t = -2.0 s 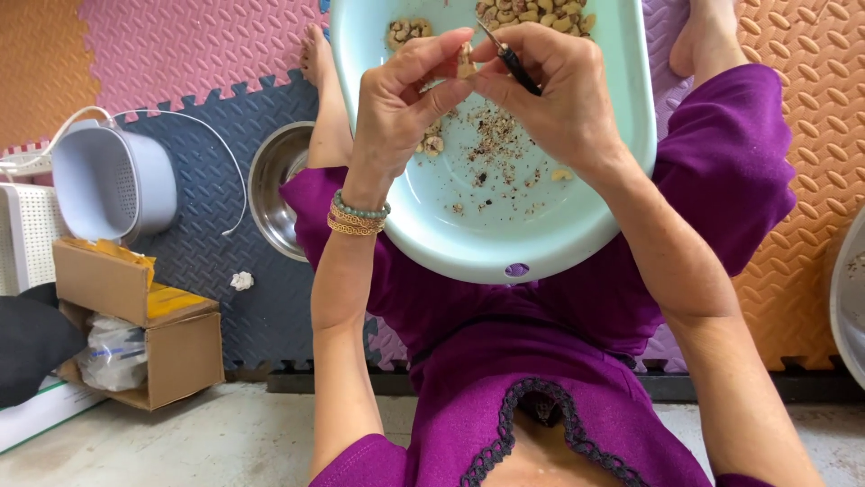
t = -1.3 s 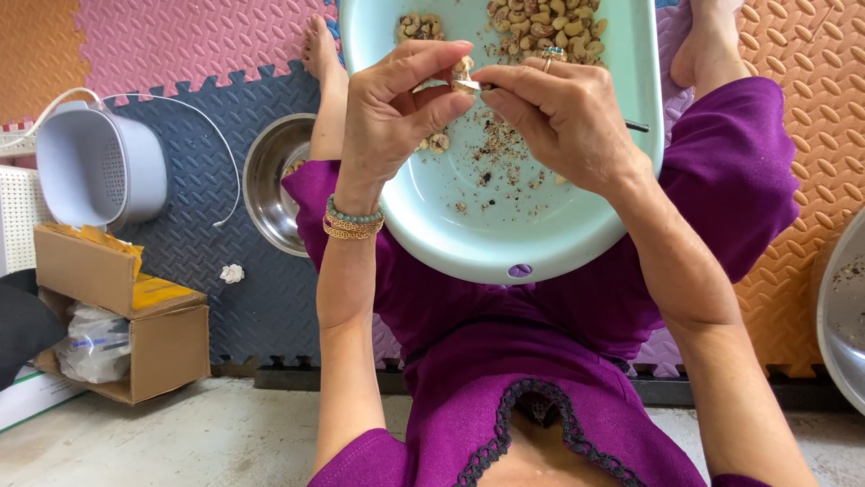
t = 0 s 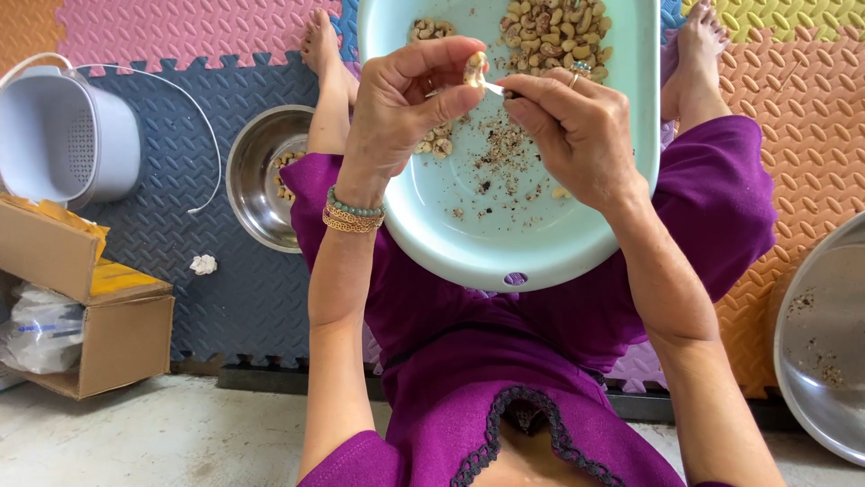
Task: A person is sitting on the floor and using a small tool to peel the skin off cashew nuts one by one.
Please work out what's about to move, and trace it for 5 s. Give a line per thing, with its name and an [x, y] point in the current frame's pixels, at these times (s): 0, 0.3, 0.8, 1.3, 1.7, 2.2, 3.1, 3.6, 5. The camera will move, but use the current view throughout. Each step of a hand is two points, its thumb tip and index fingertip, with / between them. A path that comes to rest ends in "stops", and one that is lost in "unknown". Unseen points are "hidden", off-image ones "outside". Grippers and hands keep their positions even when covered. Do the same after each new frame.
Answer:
left hand: [476, 104]/[472, 47] [482, 114]/[482, 57] [484, 113]/[483, 59] [481, 115]/[480, 60] [484, 114]/[479, 56] [484, 116]/[479, 60] [479, 117]/[473, 63] [479, 116]/[473, 60] [486, 110]/[478, 68]

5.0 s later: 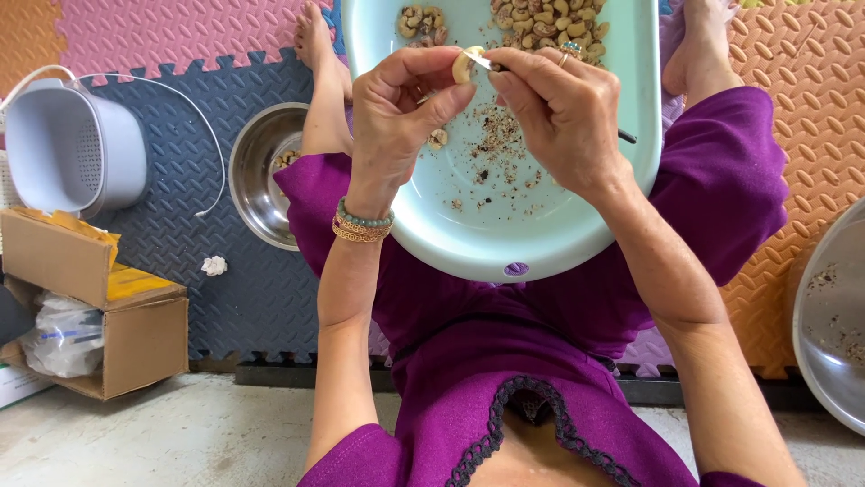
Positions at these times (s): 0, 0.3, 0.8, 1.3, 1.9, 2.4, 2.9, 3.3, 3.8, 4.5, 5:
cashew nut: [465, 65] [463, 60] [460, 57] [458, 56] [463, 62] [456, 49] [457, 52] [457, 55] [463, 59] [467, 65] [461, 55]
left hand: [467, 100]/[455, 57] [458, 96]/[450, 55] [456, 91]/[445, 55] [454, 87]/[443, 54] [453, 89]/[446, 54] [446, 78]/[444, 40] [447, 81]/[442, 45] [452, 86]/[444, 50] [463, 91]/[452, 51] [458, 89]/[452, 52] [458, 86]/[447, 47]
right hand: [494, 77]/[488, 52] [490, 81]/[486, 56] [488, 81]/[484, 59] [488, 74]/[486, 53] [493, 57]/[493, 36] [481, 75]/[480, 54] [484, 75]/[483, 56] [488, 68]/[488, 48] [497, 59]/[499, 36] [495, 60]/[495, 42] [487, 72]/[487, 51]

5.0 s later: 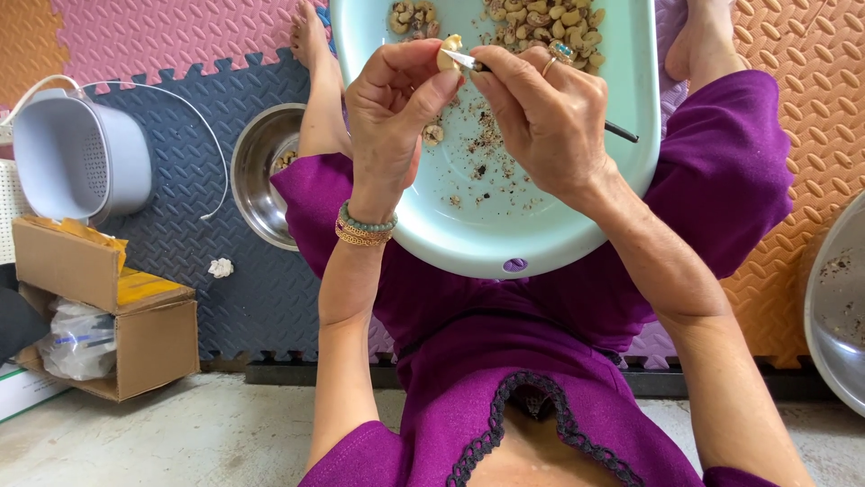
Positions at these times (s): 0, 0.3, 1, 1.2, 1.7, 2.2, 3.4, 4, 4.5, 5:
cashew nut: [449, 54] [451, 58] [444, 60] [446, 60] [440, 54] [444, 54] [448, 56] [453, 60] [456, 70] [460, 67]
left hand: [448, 86]/[434, 47] [450, 90]/[437, 52] [433, 83]/[429, 47] [437, 83]/[433, 49] [428, 77]/[427, 41] [432, 80]/[428, 43] [436, 82]/[435, 43] [450, 92]/[440, 46] stops

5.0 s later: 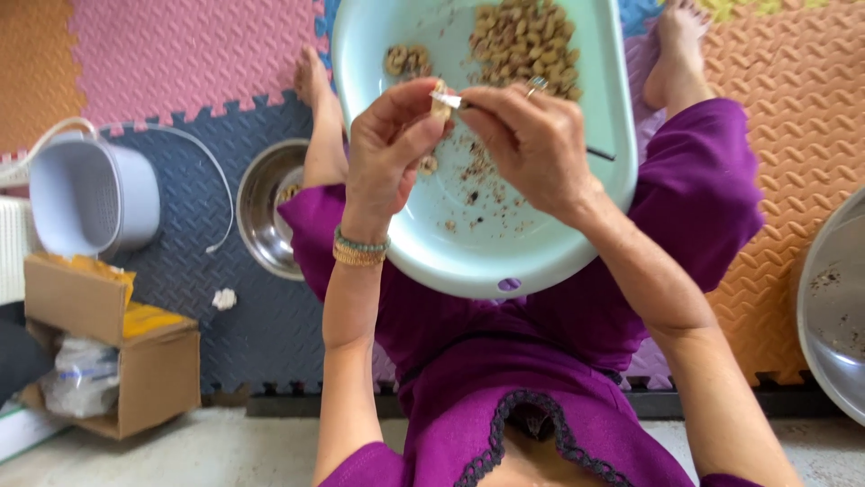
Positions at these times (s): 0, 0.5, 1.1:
left hand: [435, 124]/[429, 80] [438, 135]/[427, 85] [457, 140]/[442, 84]

